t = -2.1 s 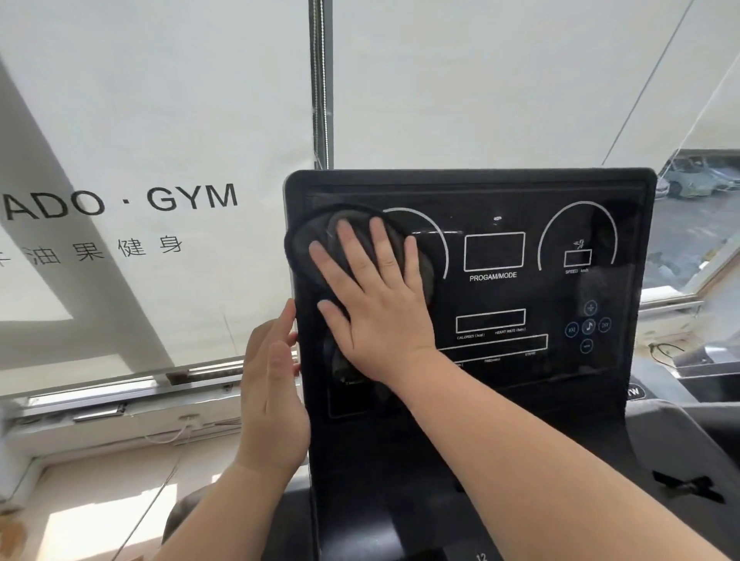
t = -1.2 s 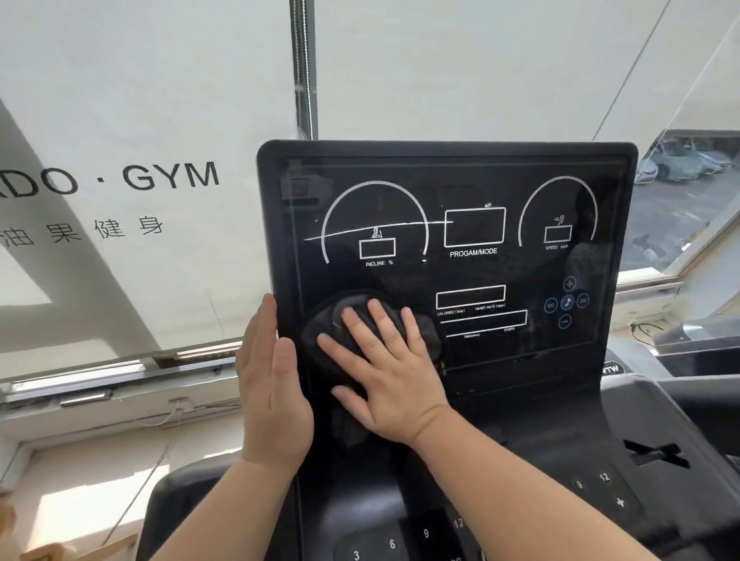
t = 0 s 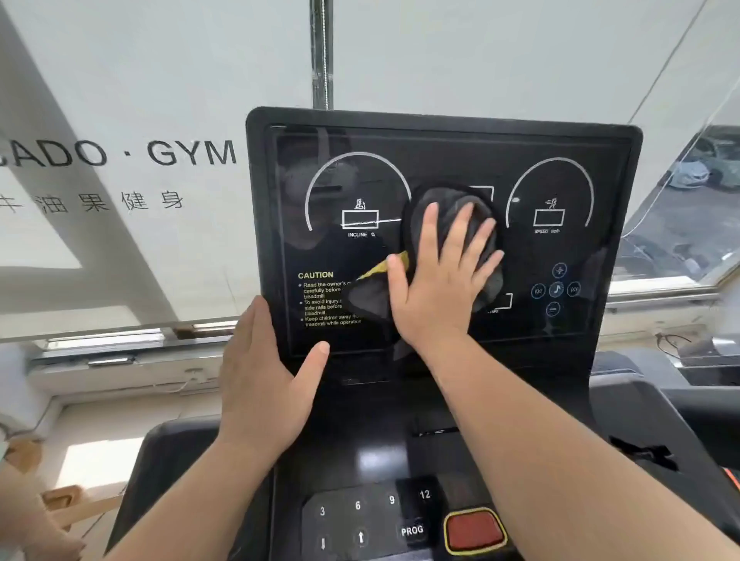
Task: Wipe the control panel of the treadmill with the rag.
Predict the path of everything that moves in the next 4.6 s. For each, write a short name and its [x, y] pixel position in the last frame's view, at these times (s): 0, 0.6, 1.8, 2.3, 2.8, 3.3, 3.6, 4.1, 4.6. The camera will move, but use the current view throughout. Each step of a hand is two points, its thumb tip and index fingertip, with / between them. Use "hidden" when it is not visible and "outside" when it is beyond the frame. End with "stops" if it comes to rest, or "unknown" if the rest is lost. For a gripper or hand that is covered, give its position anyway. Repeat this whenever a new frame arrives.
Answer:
yellow and grey rag: [437, 260] [569, 201] [481, 260] [443, 232] [482, 165] [458, 156] [415, 217] [476, 210] [593, 180]
left hand: [320, 340]/[267, 297] [397, 355]/[352, 300] [399, 352]/[359, 294] [390, 353]/[352, 306] [396, 351]/[353, 305] [395, 367]/[363, 309] [379, 375]/[358, 352] [444, 359]/[413, 319] [507, 352]/[473, 312]
right hand: [393, 256]/[432, 209] [503, 205]/[545, 149] [447, 290]/[434, 237] [396, 258]/[395, 200] [428, 173]/[455, 107] [405, 151]/[430, 90] [382, 246]/[363, 194] [425, 241]/[431, 174] [540, 190]/[573, 131]

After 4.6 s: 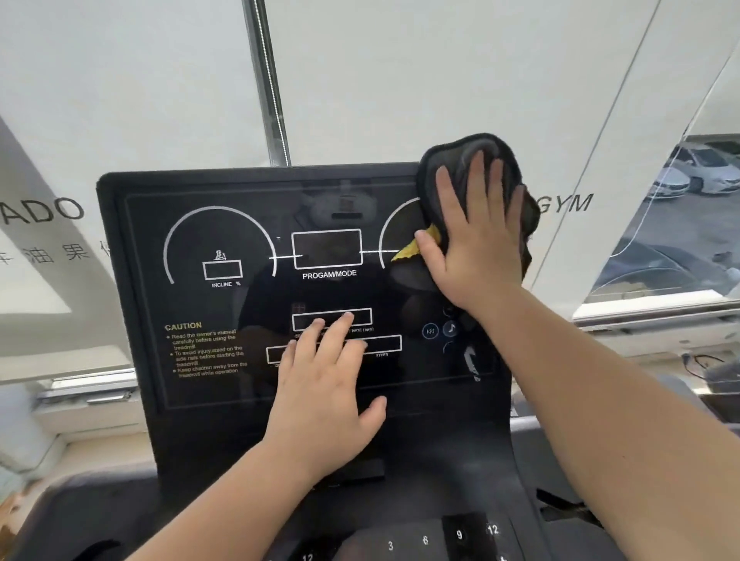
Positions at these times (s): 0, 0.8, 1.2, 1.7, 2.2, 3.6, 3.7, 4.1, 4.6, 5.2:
yellow and grey rag: [472, 217] [475, 229] [483, 385] [480, 372] [449, 446] [447, 493] [447, 496] [446, 510] [430, 544] [467, 521]
left hand: [381, 403]/[359, 358] [401, 440]/[379, 384] [391, 439]/[378, 383] [383, 446]/[364, 385] [338, 493]/[316, 432] outside/[243, 497] outside/[251, 501] outside/[296, 511] outside/[331, 518] outside/[392, 532]
right hand: [421, 230]/[444, 171] [444, 251]/[451, 194] [467, 408]/[458, 362] [449, 397]/[452, 346] [399, 461]/[389, 407] [419, 516]/[435, 448] [411, 510]/[439, 446] [408, 546]/[421, 480] outside/[392, 525] outside/[419, 494]

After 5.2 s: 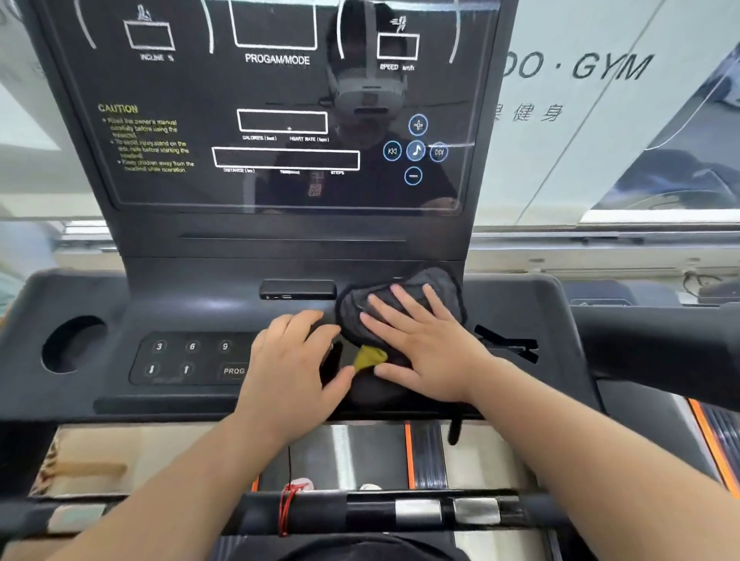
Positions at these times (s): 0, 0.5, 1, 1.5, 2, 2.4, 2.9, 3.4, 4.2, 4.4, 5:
yellow and grey rag: [400, 335] [405, 342] [412, 367] [432, 185] [418, 361] [437, 341] [416, 358] [361, 350] [207, 373] [255, 370] [144, 370]
left hand: [347, 369]/[330, 336] [361, 348]/[340, 319] [383, 325]/[367, 316] [373, 211]/[381, 196] [360, 405]/[359, 401] [354, 367]/[341, 355] [255, 345]/[248, 338] [200, 338]/[193, 326] [122, 339]/[139, 334] [107, 344]/[127, 340] [85, 330]/[103, 319]
right hand: [374, 367]/[363, 313] [367, 372]/[362, 317] [435, 320]/[437, 315] [493, 183]/[476, 159] [414, 361]/[422, 348] [394, 324]/[437, 278] [382, 377]/[378, 328] [319, 358]/[336, 309] [152, 413]/[189, 343] [209, 381]/[255, 322] [87, 411]/[99, 349]

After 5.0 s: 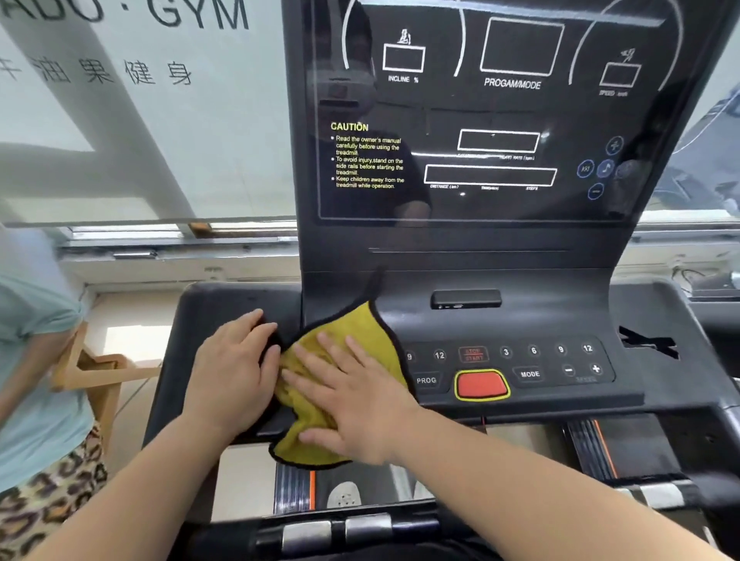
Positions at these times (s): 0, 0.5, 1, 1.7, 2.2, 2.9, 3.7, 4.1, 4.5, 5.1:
yellow and grey rag: [341, 384] [335, 363] [331, 264] [410, 39] [381, 165] [373, 191] [363, 203] outside [402, 173] [497, 10]
left hand: [275, 347]/[270, 334] [262, 327]/[270, 326] [287, 251]/[286, 220] [273, 163]/[286, 148] [280, 142]/[292, 121] [272, 133]/[292, 123] [250, 136]/[289, 127] [268, 130]/[297, 120] [360, 141]/[327, 97] [371, 175]/[344, 129]
right hand: [301, 428]/[288, 365] [301, 395]/[284, 343] [321, 290]/[297, 225] [336, 56]/outside [348, 197]/[321, 123] [332, 230]/[315, 154] [323, 238]/[310, 161] outside [352, 197]/[361, 117] [434, 32]/outside

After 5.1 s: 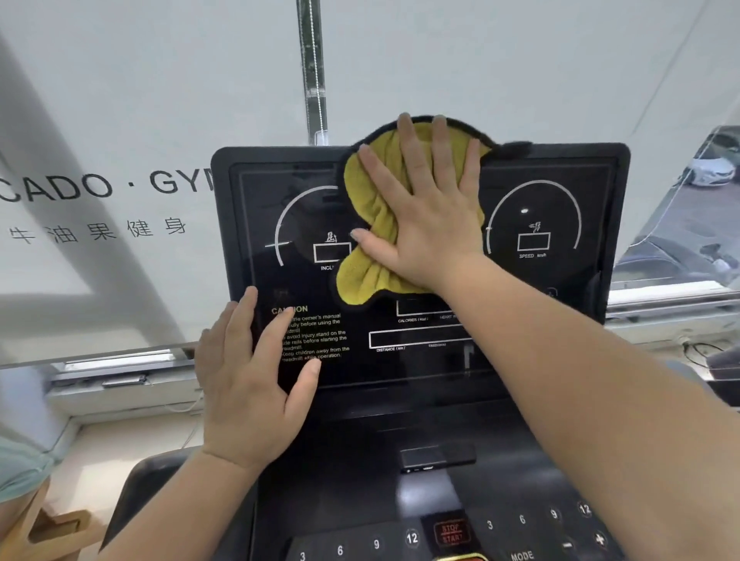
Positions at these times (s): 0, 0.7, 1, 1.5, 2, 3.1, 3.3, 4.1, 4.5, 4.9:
yellow and grey rag: [409, 208] [442, 242] [447, 257] [484, 305] [517, 324] [577, 313] [576, 209] [558, 420] [602, 466] [553, 522]
left hand: [309, 356]/[283, 312] [347, 369]/[331, 319] [348, 382]/[333, 337] [428, 429]/[412, 388] [460, 446]/[432, 407] [501, 417]/[478, 426] [498, 422]/[477, 426] [487, 445]/[461, 403] [480, 452]/[459, 402] [476, 448]/[458, 401]
right hand: [358, 228]/[372, 146] [389, 262]/[399, 185] [397, 270]/[418, 197] [444, 332]/[434, 269] [475, 352]/[479, 288] [536, 323]/[552, 259] [531, 216]/[567, 144] [508, 448]/[526, 379] [577, 502]/[549, 436] outside/[495, 515]

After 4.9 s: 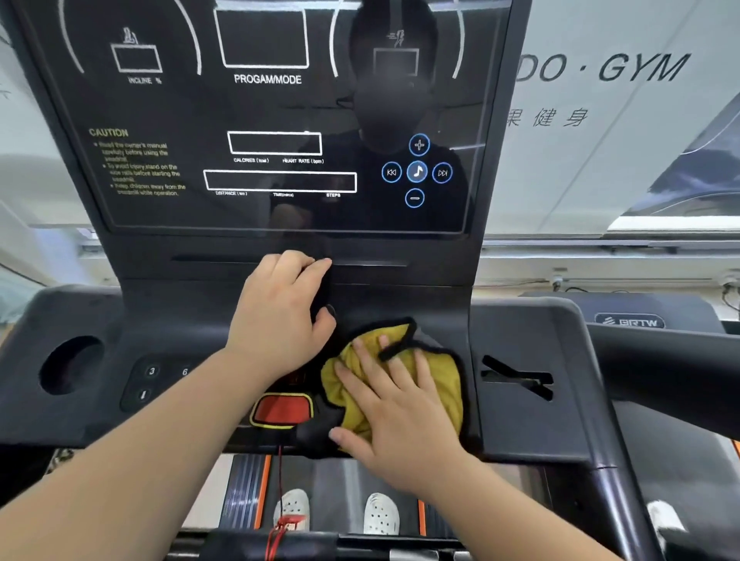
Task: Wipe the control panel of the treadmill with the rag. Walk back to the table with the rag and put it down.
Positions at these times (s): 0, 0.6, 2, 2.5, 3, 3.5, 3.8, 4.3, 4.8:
yellow and grey rag: [391, 384] [420, 362] [306, 425] outside outside hidden hidden hidden hidden
left hand: [320, 307]/[317, 263] [274, 366]/[272, 324] [255, 421]/[246, 417] [309, 507]/[306, 521] outside unknown
right hand: [332, 426]/[343, 372] [352, 362]/[394, 320] [366, 441]/[377, 463] outside outside unknown

